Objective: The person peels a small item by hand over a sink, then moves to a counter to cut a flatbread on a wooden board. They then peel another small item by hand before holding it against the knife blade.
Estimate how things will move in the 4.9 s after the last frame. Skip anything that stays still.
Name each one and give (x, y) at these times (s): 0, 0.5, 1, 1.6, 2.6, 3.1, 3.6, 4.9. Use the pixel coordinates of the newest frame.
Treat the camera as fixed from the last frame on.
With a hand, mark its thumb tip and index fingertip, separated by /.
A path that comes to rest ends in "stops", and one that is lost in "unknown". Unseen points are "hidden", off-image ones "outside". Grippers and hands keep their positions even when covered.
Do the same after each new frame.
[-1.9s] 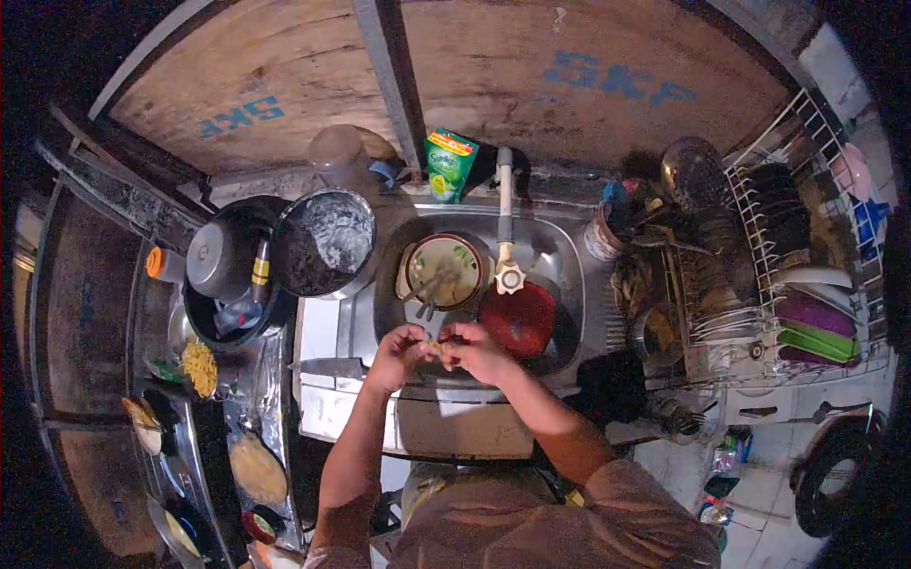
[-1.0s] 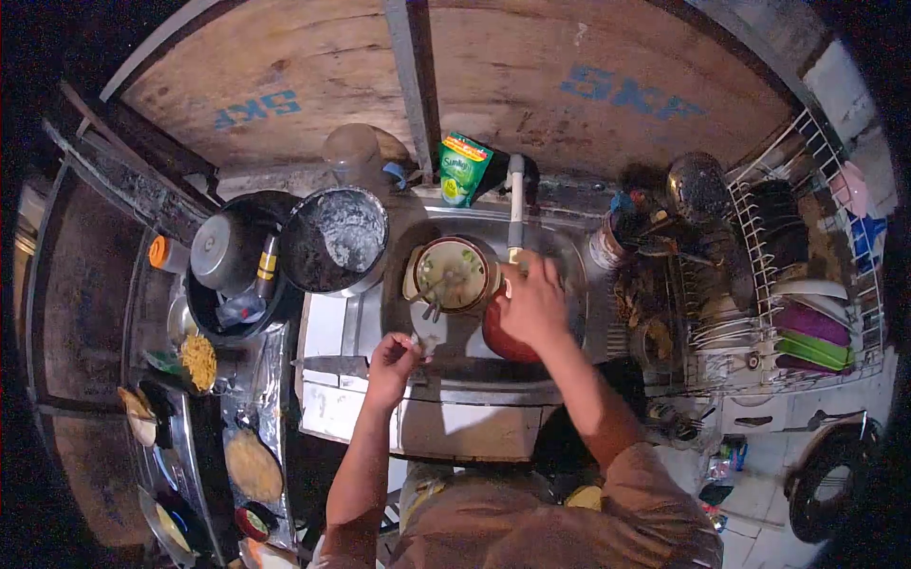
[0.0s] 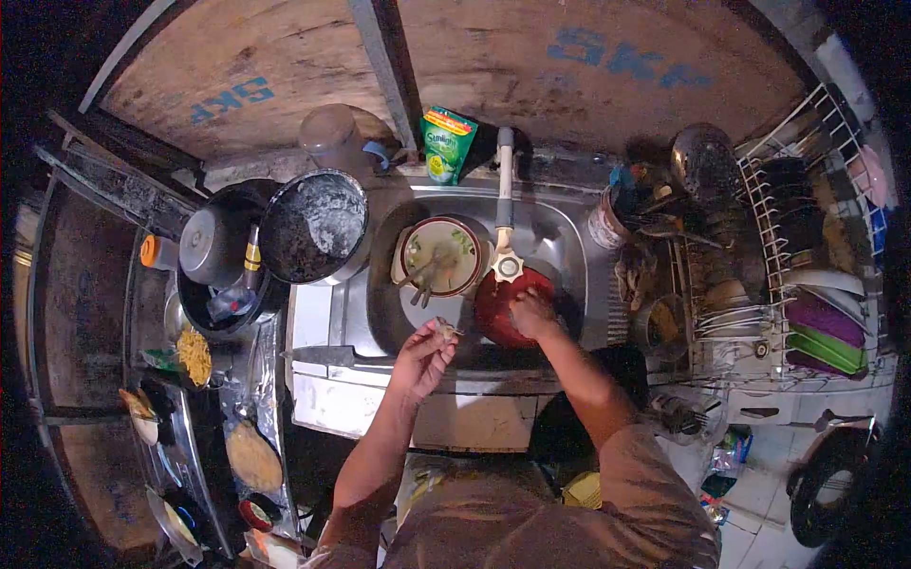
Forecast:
small raw shrimp: (447, 331) (452, 330) (454, 329) (401, 335) hidden hidden (447, 338) (402, 334)
left hand: (439, 337)/(439, 323) (448, 332)/(448, 320) (454, 337)/(447, 324) (399, 338)/(390, 327) (510, 304)/(508, 291) (487, 331)/(492, 315) (449, 338)/(449, 325) (409, 339)/(406, 337)
right hand: (517, 315)/(516, 310) (516, 314)/(516, 309) (458, 340)/(460, 330) (437, 288)/(434, 272) (518, 317)/(516, 310) (516, 336)/(515, 329) (496, 335)/(494, 332) (421, 340)/(424, 332)

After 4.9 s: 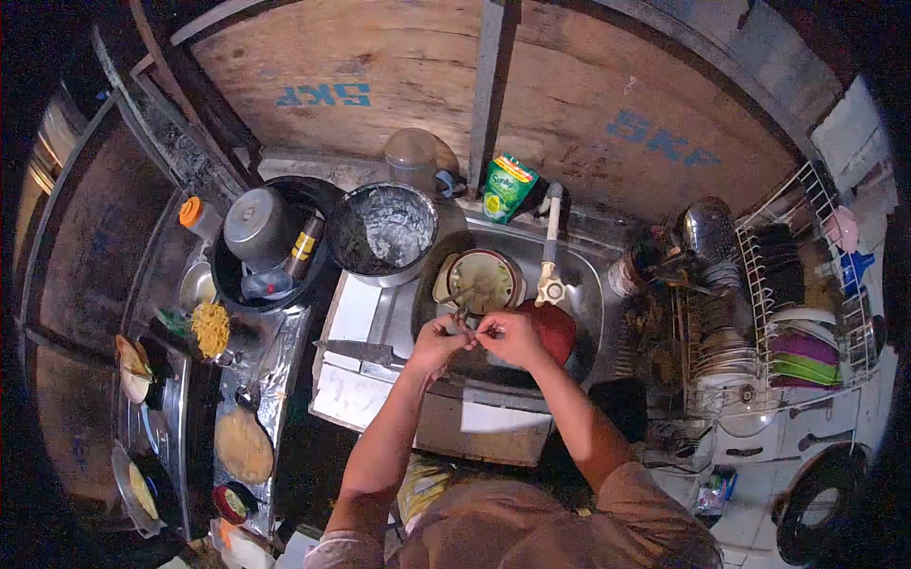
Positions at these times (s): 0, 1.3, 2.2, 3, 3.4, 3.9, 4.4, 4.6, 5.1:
small raw shrimp: (464, 330) (454, 310) (451, 305) (469, 293) (474, 295) (467, 293) (466, 293) (460, 290) (458, 288)
left hand: (469, 335)/(467, 333) (459, 306)/(457, 303) (449, 303)/(450, 302) (472, 297)/(480, 301) (470, 293)/(478, 294) (462, 284)/(468, 284) (454, 290)/(458, 283) stops
right hand: (480, 337)/(483, 331) (458, 313)/(469, 306) (482, 282)/(484, 274) (472, 294)/(476, 289) (476, 295)/(478, 291) (474, 290)/(475, 283) (468, 287)/(474, 286) (465, 289)/(471, 287) (462, 293)/(469, 288)

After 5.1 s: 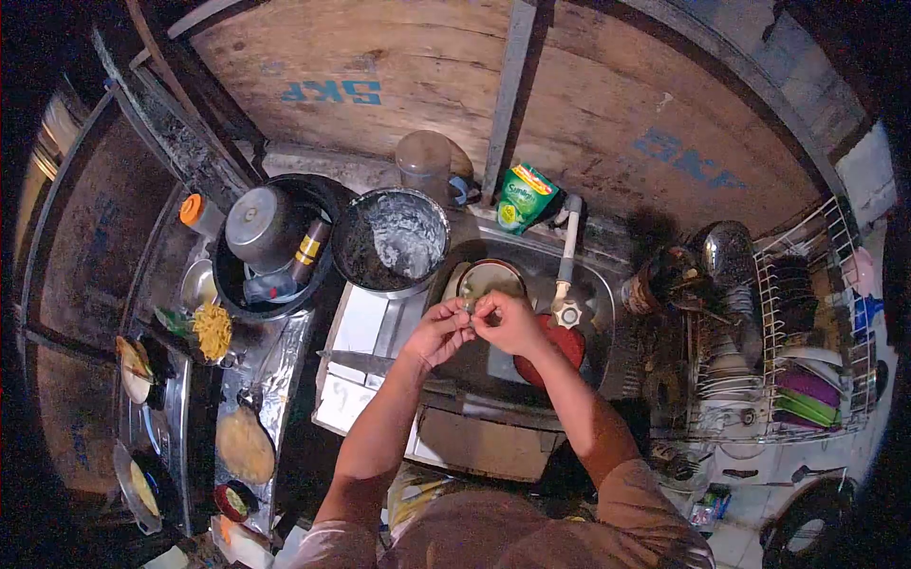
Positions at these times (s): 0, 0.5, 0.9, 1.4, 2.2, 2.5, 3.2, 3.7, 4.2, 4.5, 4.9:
small raw shrimp: (471, 313) (478, 319) (488, 316) (487, 317) (496, 321) (498, 325) (494, 325) (533, 349) hidden hidden hidden
left hand: (466, 316)/(476, 304) (471, 315)/(475, 301) (483, 318)/(479, 305) (488, 322)/(483, 316) (488, 313)/(481, 311) (492, 318)/(490, 313) (480, 316)/(478, 315) (495, 306)/(491, 286) (529, 363)/(531, 355) (531, 364)/(531, 354) (554, 357)/(557, 347)
right hand: (475, 319)/(482, 313) (480, 322)/(490, 314) (493, 322)/(501, 316) (494, 321)/(503, 318) (510, 306)/(511, 295) (504, 321)/(503, 306) (506, 315)/(507, 311) (531, 350)/(536, 347) (532, 361)/(537, 342) (531, 359)/(533, 345) (550, 355)/(544, 340)

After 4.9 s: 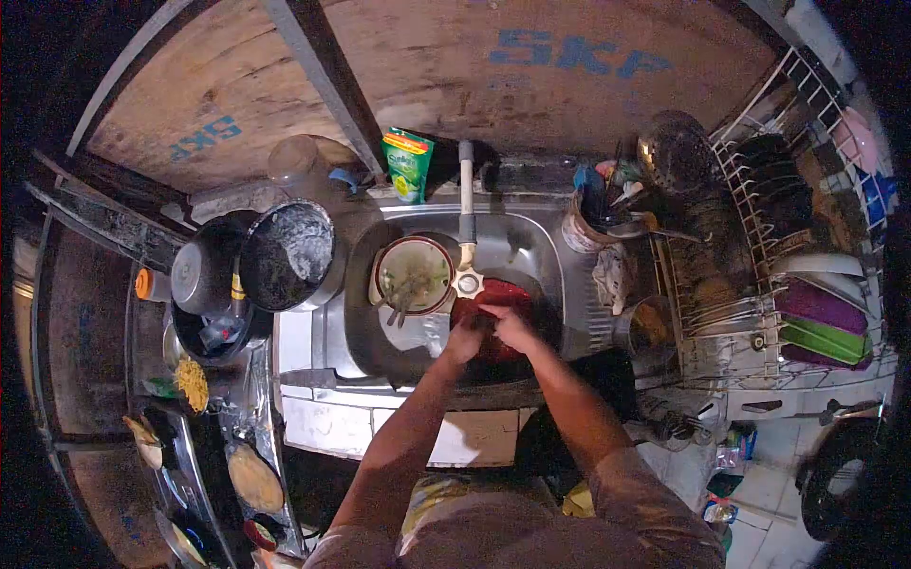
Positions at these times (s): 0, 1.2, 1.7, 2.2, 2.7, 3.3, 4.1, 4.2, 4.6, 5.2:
left hand: (488, 328)/(490, 315) (491, 308)/(494, 303) (491, 309)/(495, 301) (492, 309)/(495, 304) (482, 307)/(491, 304) (474, 305)/(486, 303) (484, 315)/(482, 308) stops
right hand: (494, 323)/(483, 308) (496, 317)/(492, 307) (494, 310)/(489, 307) (491, 302)/(495, 303) (492, 301)/(491, 306) (487, 322)/(493, 315) (494, 307)/(491, 309) (489, 318)/(487, 315) (499, 314)/(496, 312) (503, 310)/(505, 306)

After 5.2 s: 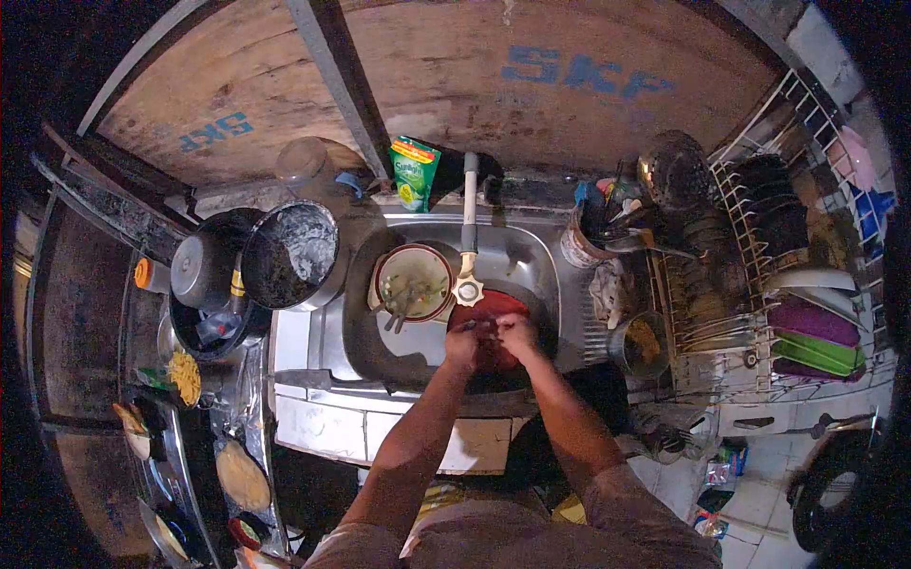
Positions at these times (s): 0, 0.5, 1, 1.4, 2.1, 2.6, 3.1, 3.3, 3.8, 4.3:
right hand: (500, 321)/(502, 317) (496, 324)/(495, 317) (500, 332)/(495, 320) (498, 328)/(495, 320) (497, 327)/(496, 311) (499, 333)/(492, 322) (503, 319)/(499, 301) (490, 321)/(484, 304) (499, 324)/(495, 315) (513, 323)/(510, 312)

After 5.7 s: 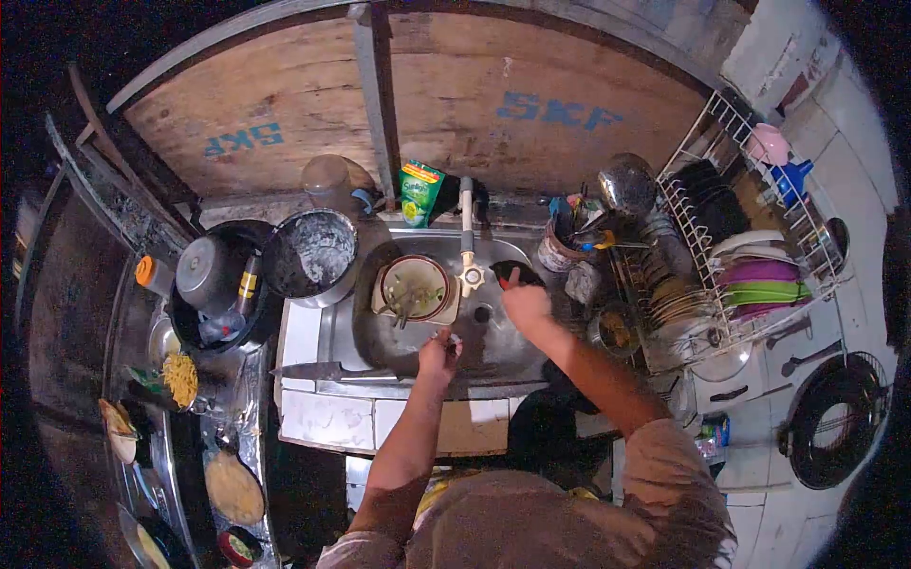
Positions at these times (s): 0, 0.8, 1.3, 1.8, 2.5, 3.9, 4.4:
small raw shrimp: (453, 341) (420, 372) (430, 352) (457, 311) (464, 306) (463, 311) (452, 307)
red plastic bowl: (512, 280) (416, 294) (416, 278) stops
left hand: (446, 329)/(445, 332) (414, 362)/(412, 359) (435, 347)/(432, 336) (463, 300)/(464, 289) (462, 295)/(467, 299) (462, 299)/(466, 300) (444, 289)/(456, 293)
right hand: (516, 296)/(522, 275) (437, 319)/(443, 314) (475, 316)/(479, 308) (473, 286)/(460, 272) (466, 305)/(470, 301) (468, 303)/(466, 303) (466, 296)/(460, 296)

